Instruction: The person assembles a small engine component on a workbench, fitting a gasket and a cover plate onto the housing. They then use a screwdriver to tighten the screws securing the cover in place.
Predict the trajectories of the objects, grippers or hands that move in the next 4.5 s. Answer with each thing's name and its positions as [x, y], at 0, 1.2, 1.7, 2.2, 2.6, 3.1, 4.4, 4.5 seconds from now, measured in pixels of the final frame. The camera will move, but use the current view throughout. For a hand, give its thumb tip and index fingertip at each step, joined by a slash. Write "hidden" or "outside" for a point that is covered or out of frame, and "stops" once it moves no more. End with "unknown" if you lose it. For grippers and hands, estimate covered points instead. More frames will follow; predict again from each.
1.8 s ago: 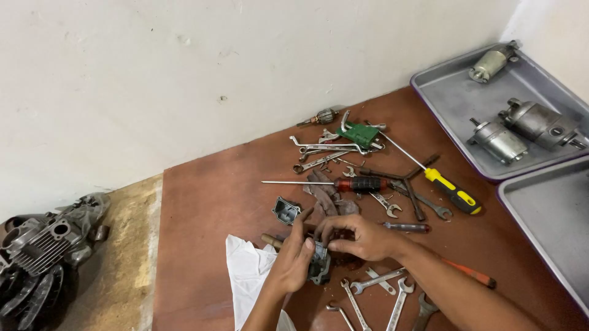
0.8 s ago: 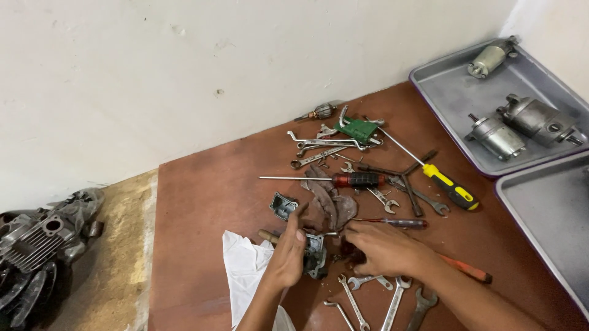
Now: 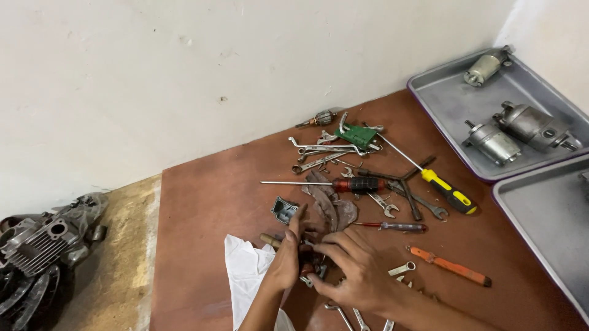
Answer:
grey metal carburetor body: [312, 262] [311, 261] [311, 262] [311, 263] [311, 266] [316, 273] [316, 240] [316, 240]
reddish-brown carburetor float: [307, 258] [309, 263] [309, 263] [310, 265] [310, 268] [315, 274] [315, 234] [315, 233]
left hand: [284, 230]/[304, 204] [281, 223]/[302, 203] [272, 216]/[301, 208] [271, 214]/[300, 208] [271, 214]/[296, 209] [269, 212]/[295, 210] [303, 224]/[317, 212] [304, 224]/[317, 211]
right hand: [312, 279]/[319, 248] [312, 285]/[319, 262] [311, 286]/[319, 265] [312, 288]/[319, 265] [310, 292]/[319, 263] [309, 301]/[319, 253] [315, 262]/[324, 239] [316, 262]/[324, 240]

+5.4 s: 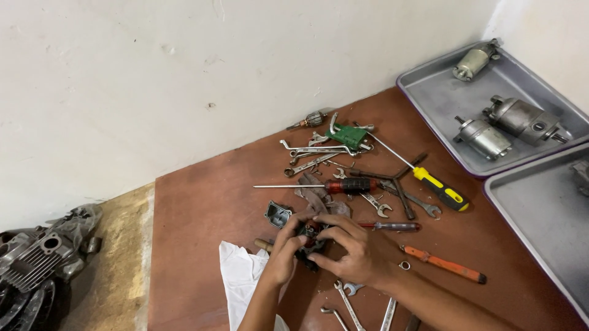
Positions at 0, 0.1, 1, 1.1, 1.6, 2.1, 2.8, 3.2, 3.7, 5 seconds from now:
right hand: [311, 259]/[318, 241] [311, 260]/[319, 242] [316, 258]/[329, 224] [318, 258]/[330, 225] [319, 256]/[331, 226] [319, 257]/[330, 228] [319, 256]/[330, 227] [319, 254]/[329, 225] [319, 255]/[330, 225] [332, 236]/[331, 228]

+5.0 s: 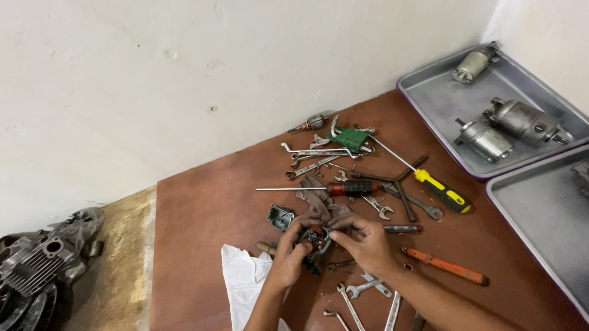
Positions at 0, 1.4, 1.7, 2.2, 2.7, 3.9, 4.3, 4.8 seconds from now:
left hand: [308, 248]/[318, 225] [312, 232]/[317, 220] [318, 237]/[317, 223] [314, 241]/[315, 221] [320, 242]/[317, 221] [313, 227]/[316, 222] [312, 229]/[315, 224] [302, 223]/[315, 222]
right hand: [333, 237]/[331, 230] [320, 259]/[333, 227] stops

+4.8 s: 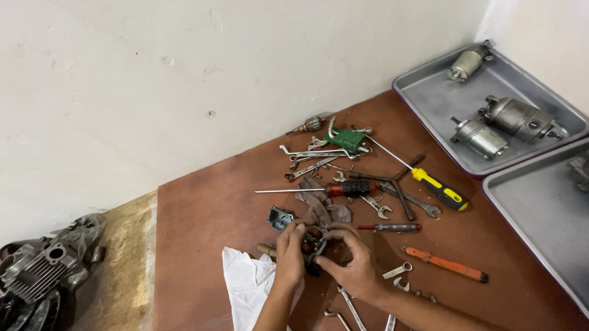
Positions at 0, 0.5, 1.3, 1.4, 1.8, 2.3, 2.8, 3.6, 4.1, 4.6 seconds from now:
grey metal carburetor body: [313, 246] [311, 246] [311, 250] [311, 250] [311, 250] [311, 249] [304, 252] [296, 264] stops
reddish-brown carburetor float: [310, 243] [310, 242] [311, 247] [311, 248] [311, 248] [311, 245] [302, 250] [289, 262] stops
left hand: [301, 226]/[313, 225] [289, 224]/[311, 224] [273, 230]/[306, 209] [272, 229]/[305, 209] [271, 231]/[304, 210] [271, 231]/[301, 207] [264, 235]/[293, 215] [255, 258]/[283, 229] [254, 269]/[285, 230] [252, 267]/[278, 229]
right hand: [318, 262]/[326, 240] [318, 263]/[325, 236] [320, 272]/[315, 235] [319, 272]/[315, 234] [321, 275]/[316, 232] [322, 271]/[322, 226] [332, 254]/[323, 220] [322, 231]/[315, 228] [306, 234]/[305, 206] [306, 222]/[292, 205]

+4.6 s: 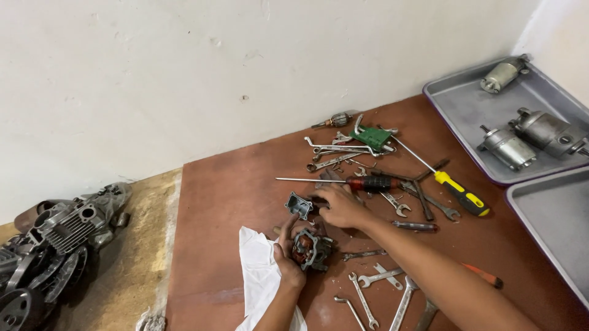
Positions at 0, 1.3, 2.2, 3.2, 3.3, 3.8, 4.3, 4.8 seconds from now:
grey metal carburetor body: [311, 249] [310, 249] [310, 249] [317, 251] [317, 250] [319, 247] [335, 246] [339, 243]
reddish-brown carburetor float: [304, 246] [302, 246] [302, 245] [312, 247] [312, 247] [318, 245] [335, 243] [339, 239]
grey metal float bowl cover: [299, 205] [301, 205] [313, 184] [342, 202] [341, 207] [341, 209] [338, 193] [334, 184]
left hand: [272, 243]/[297, 214] [273, 246]/[292, 213] [276, 246]/[291, 211] [285, 249]/[292, 211] [285, 249]/[292, 211] [286, 243]/[293, 209] [306, 248]/[304, 212] [351, 270]/[306, 214]
right hand: [324, 211]/[311, 194] [316, 215]/[308, 196] [323, 198]/[322, 181] [362, 208]/[348, 187] [360, 214]/[344, 194] [361, 213]/[346, 194] [357, 202]/[345, 185] [348, 193]/[343, 182]

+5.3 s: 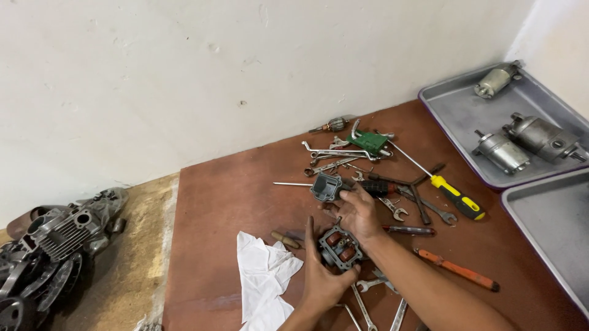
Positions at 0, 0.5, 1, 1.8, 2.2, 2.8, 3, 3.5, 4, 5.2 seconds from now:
grey metal carburetor body: [340, 249] [323, 241] [323, 241] [326, 243] [327, 247] [327, 248] [327, 249] [327, 246] [327, 243] [322, 244]
reddish-brown carburetor float: [341, 247] [323, 239] [323, 238] [325, 238] hidden hidden hidden hidden hidden hidden
grey metal float bowl cover: [328, 188] [339, 205] [338, 213] [336, 217] [329, 228] [329, 239] [329, 239] [330, 236] [329, 235] [320, 236]
left hand: [355, 270]/[308, 217] [337, 256]/[298, 214] [336, 255]/[298, 213] [340, 257]/[301, 213] [343, 256]/[304, 213] [344, 256]/[307, 211] [343, 256]/[308, 210] [345, 256]/[314, 210] [342, 260]/[320, 209] [334, 255]/[321, 216]
right hand: [343, 194]/[336, 183] [356, 213]/[347, 191] [356, 226]/[344, 203] [347, 232]/[335, 206] [345, 241]/[327, 217] [344, 248]/[320, 230] [342, 249]/[319, 230] [346, 254]/[321, 226] [340, 258]/[318, 227] [334, 236]/[312, 219]

